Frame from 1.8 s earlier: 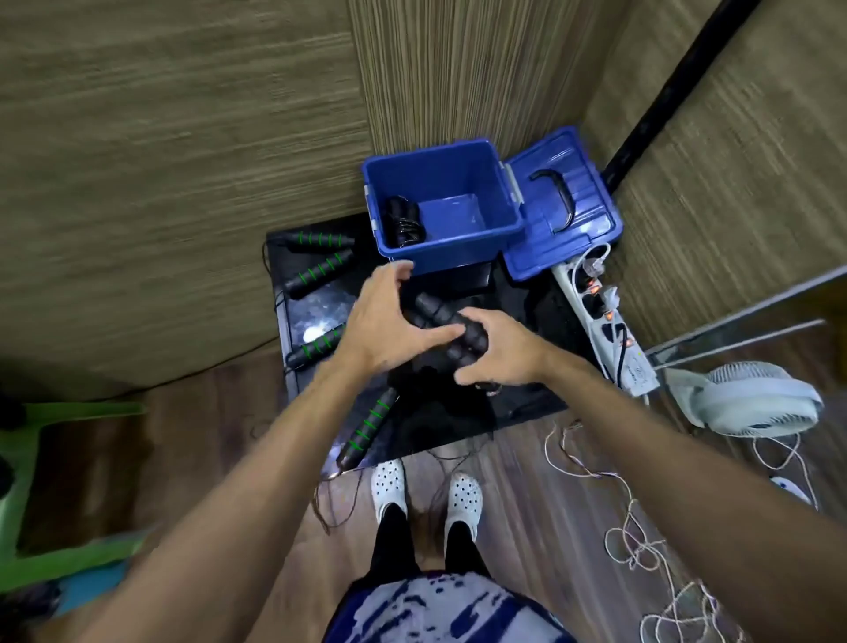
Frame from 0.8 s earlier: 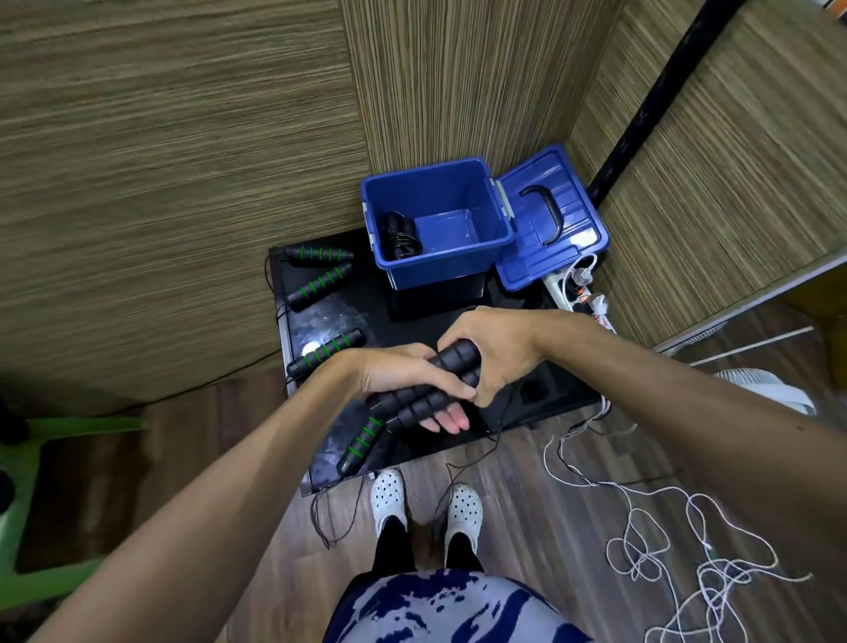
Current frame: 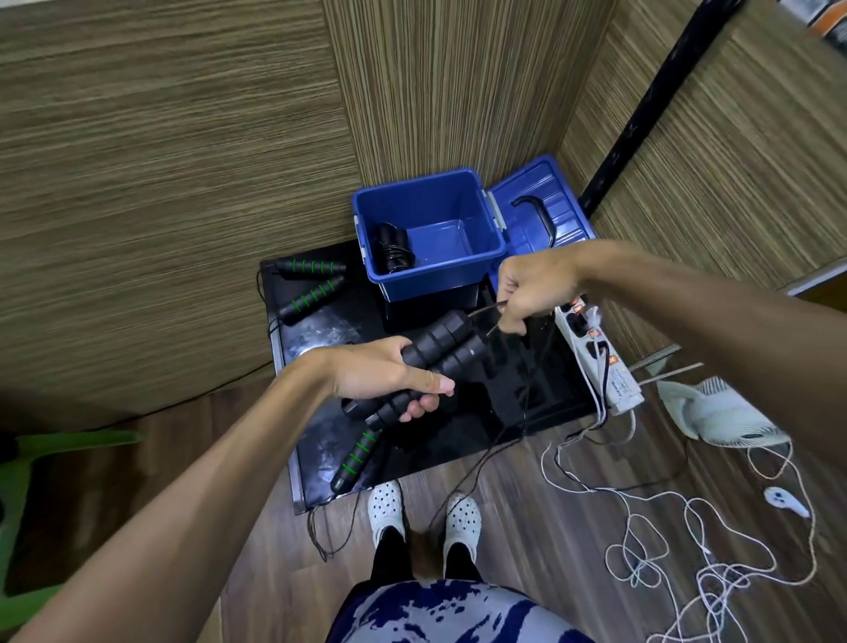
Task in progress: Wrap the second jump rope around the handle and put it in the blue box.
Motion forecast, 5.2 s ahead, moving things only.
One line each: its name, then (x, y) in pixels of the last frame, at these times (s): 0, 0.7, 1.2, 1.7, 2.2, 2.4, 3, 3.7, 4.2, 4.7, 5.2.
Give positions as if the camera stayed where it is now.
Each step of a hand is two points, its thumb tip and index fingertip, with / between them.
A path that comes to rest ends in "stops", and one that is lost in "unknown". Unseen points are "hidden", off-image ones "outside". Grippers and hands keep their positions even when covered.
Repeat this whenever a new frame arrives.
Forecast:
black-handled jump rope: (423, 363) (362, 350) (384, 346) (424, 281) (370, 291) (356, 286) (370, 285) (352, 270) (337, 288) (391, 377) (425, 420)
left hand: (452, 392)/(444, 396) (399, 381)/(389, 393) (428, 353)/(416, 368) (394, 209)/(461, 274) (404, 263)/(398, 267) (386, 248)/(394, 238) (397, 254)/(412, 273) (385, 279)/(386, 293) (350, 270)/(377, 281) (407, 390)/(416, 402) (438, 456)/(431, 459)
right hand: (516, 329)/(531, 300) (523, 307)/(557, 274) (534, 210)/(573, 212) (432, 285)/(451, 320) (413, 350)/(433, 399) (409, 352)/(420, 399) (384, 359)/(402, 401) (401, 353)/(431, 392) (407, 423)/(456, 457) (438, 401)/(503, 390) (481, 384)/(496, 388)

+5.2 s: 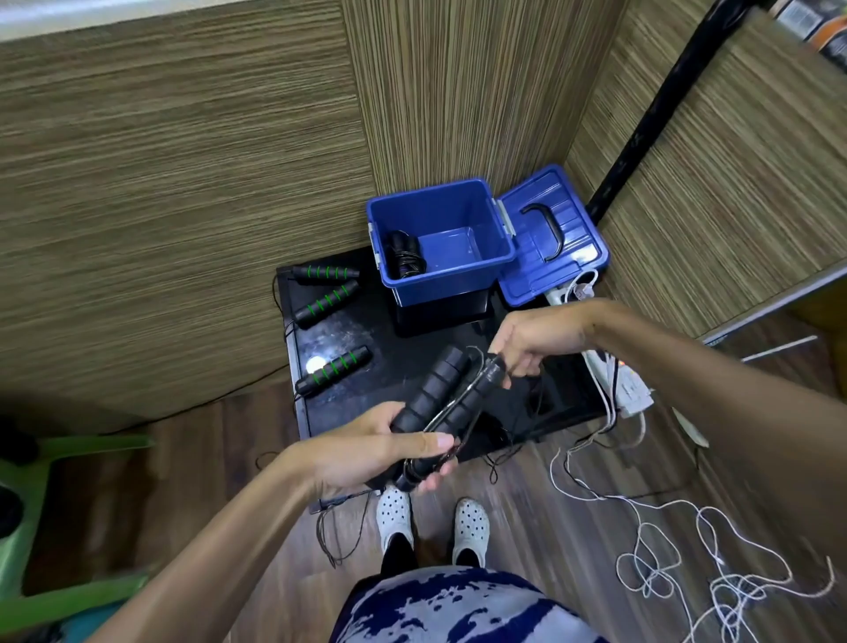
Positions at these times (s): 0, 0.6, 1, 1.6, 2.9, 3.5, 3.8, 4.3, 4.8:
black-handled jump rope: (443, 414) (432, 409) (385, 301) (459, 367) (421, 302) (452, 356) (489, 430) (487, 425) (433, 367)
left hand: (458, 446)/(450, 450) (448, 435)/(441, 441) (414, 302)/(428, 310) (461, 402)/(474, 424) (447, 327)/(454, 337) (452, 350)/(465, 399) (485, 417)/(461, 455) (488, 414)/(476, 439) (432, 337)/(442, 372)
right hand: (496, 380)/(510, 384) (445, 353)/(453, 363) (424, 275)/(458, 312) (460, 344)/(481, 345) (439, 286)/(463, 329) (462, 387)/(504, 379) (511, 409)/(520, 411) (484, 386)/(504, 366) (451, 325)/(458, 349)

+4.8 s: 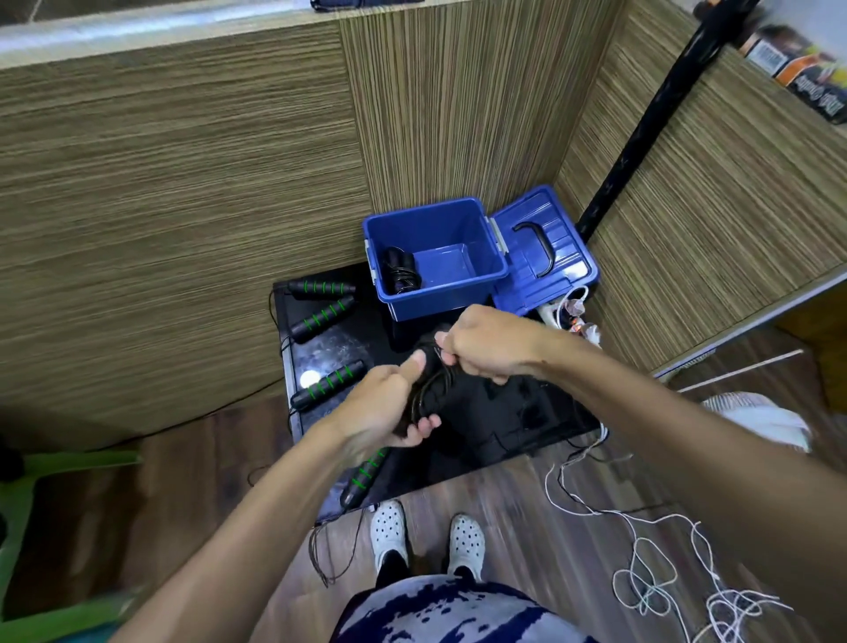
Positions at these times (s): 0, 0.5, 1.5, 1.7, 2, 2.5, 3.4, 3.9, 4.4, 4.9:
black-handled jump rope: (429, 382) (427, 335) (439, 432) (433, 401) (399, 338) (431, 410) (407, 357) (413, 333) (475, 473) (437, 401)
left hand: (428, 352)/(437, 387) (398, 320)/(452, 349) (442, 410)/(432, 443) (427, 378)/(421, 408) (380, 336)/(416, 362) (415, 390)/(463, 423) (394, 337)/(414, 358) (379, 320)/(443, 347) (476, 433)/(470, 506) (429, 363)/(427, 400)
right hand: (446, 340)/(453, 364) (445, 340)/(475, 385) (459, 384)/(461, 394) (448, 353)/(466, 371) (428, 338)/(436, 381) (463, 444)/(492, 434) (412, 326)/(425, 370) (451, 361)/(488, 398) (496, 434)/(500, 418) (425, 350)/(433, 380)

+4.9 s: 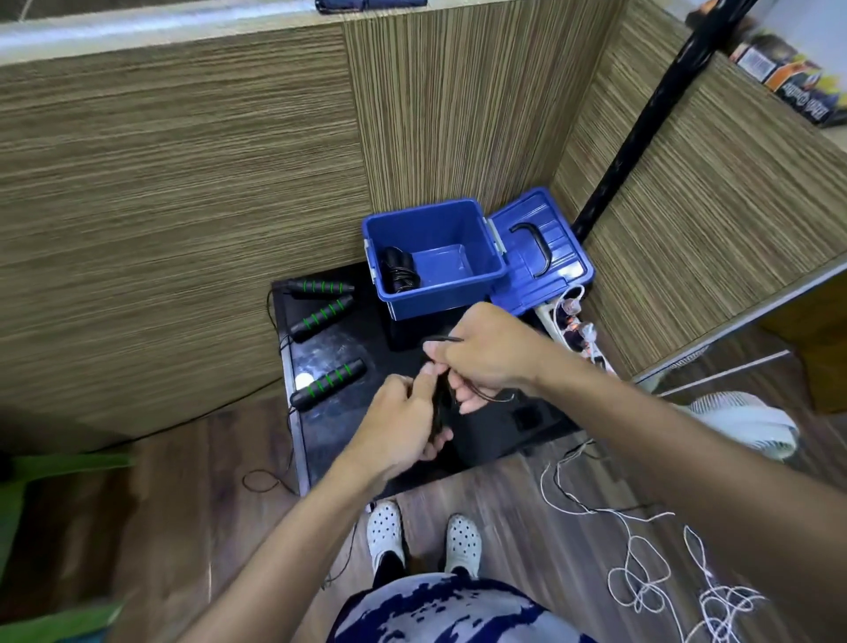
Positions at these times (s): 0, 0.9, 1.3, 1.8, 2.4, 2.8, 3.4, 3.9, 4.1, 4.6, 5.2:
black-handled jump rope: (441, 395) (380, 289) (379, 294) (385, 301) (399, 297) (392, 309) (393, 306) (396, 307) (396, 314) (385, 321) (385, 334)
left hand: (433, 358)/(430, 395) (343, 286)/(426, 309) (363, 278)/(433, 300) (373, 283)/(427, 294) (396, 284)/(436, 298) (392, 291)/(429, 303) (390, 287)/(422, 296) (391, 288)/(429, 291) (387, 293)/(427, 293) (376, 308)/(422, 319) (373, 316)/(415, 319)
right hand: (429, 344)/(437, 373) (432, 342)/(445, 338) (423, 338)/(431, 335) (438, 336)/(447, 341) (445, 331)/(455, 327) (442, 348)/(451, 339) (436, 330)/(443, 321) (451, 327)/(453, 324) (459, 332)/(455, 331) (432, 332)/(432, 324) (455, 348)/(444, 351)

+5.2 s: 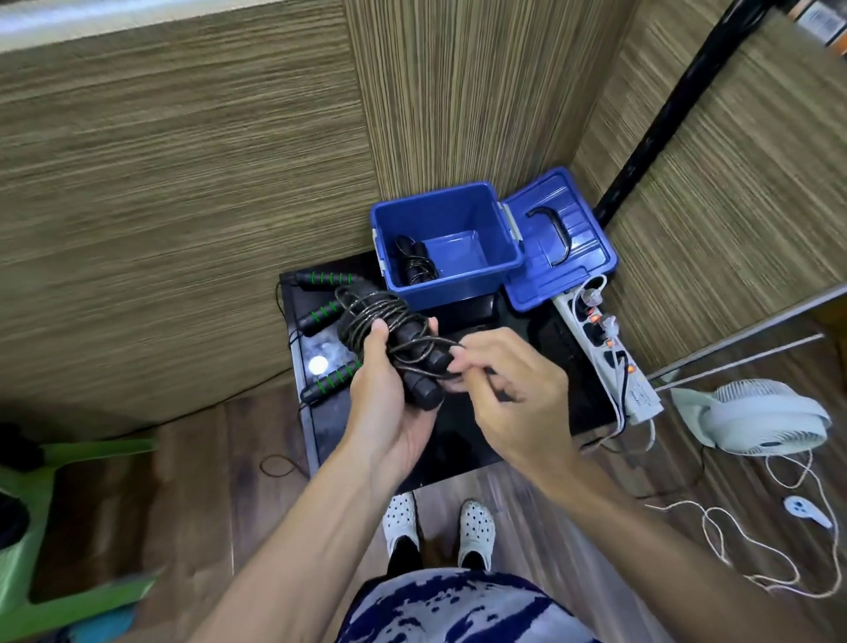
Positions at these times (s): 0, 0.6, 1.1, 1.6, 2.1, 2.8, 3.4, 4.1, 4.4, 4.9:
black-handled jump rope: (393, 341) (402, 358) (365, 316) (375, 318) (343, 288) (341, 277) (383, 282) (396, 267) (400, 253) (384, 233)
left hand: (380, 321)/(425, 323) (394, 338)/(433, 335) (371, 307)/(405, 320) (383, 333)/(397, 327) (366, 285)/(367, 301) (345, 234)/(379, 273) (378, 240)/(409, 265) (390, 219)/(429, 245) (399, 211)/(429, 234) (390, 201)/(411, 231)
right hand: (468, 356)/(456, 361) (451, 369)/(448, 360) (438, 362)/(419, 344) (391, 328)/(392, 349) (367, 310)/(358, 333) (396, 315)/(390, 290) (442, 314)/(437, 307) (436, 322)/(437, 319) (453, 294)/(454, 305) (440, 292)/(440, 292)

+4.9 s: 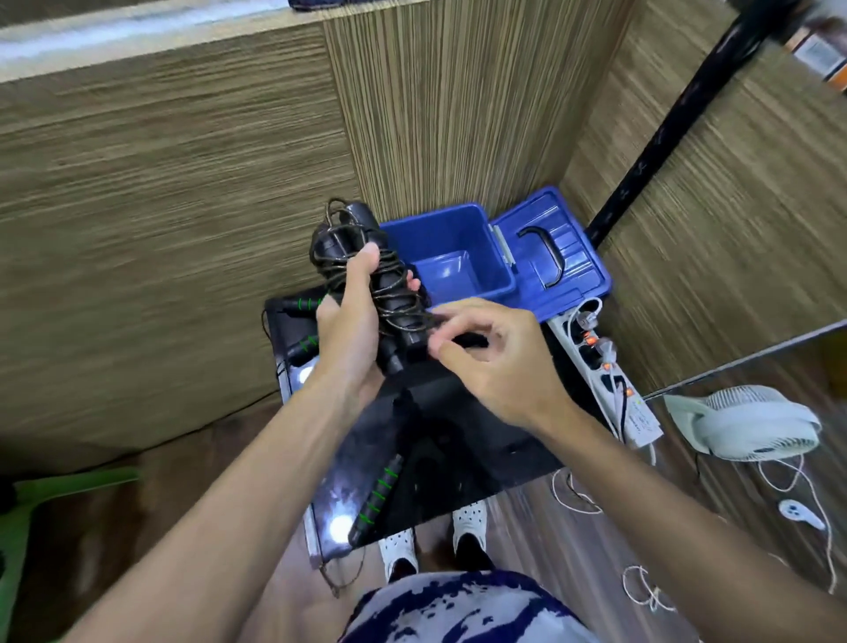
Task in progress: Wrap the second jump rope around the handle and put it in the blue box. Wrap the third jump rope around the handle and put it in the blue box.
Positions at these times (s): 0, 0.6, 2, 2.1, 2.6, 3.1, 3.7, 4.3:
black-handled jump rope: (373, 281) (400, 307) (394, 272) (394, 273) stops
green-striped jump rope: (313, 420) (313, 420) (313, 420) (313, 420) (313, 420) (313, 420) (313, 420) (341, 401)
left hand: (378, 249)/(401, 273) (426, 305)/(412, 317) (374, 278)/(355, 254) (374, 278)/(355, 251) (374, 280)/(356, 255) (376, 281)/(358, 254) (363, 301)/(351, 289) (342, 416)/(330, 399)
right hand: (434, 343)/(434, 344) (412, 314)/(423, 284) (383, 284)/(415, 263) (384, 282)/(416, 261) (393, 277)/(416, 261) (386, 261)/(409, 263) (389, 279)/(410, 251) (387, 399)/(388, 358)

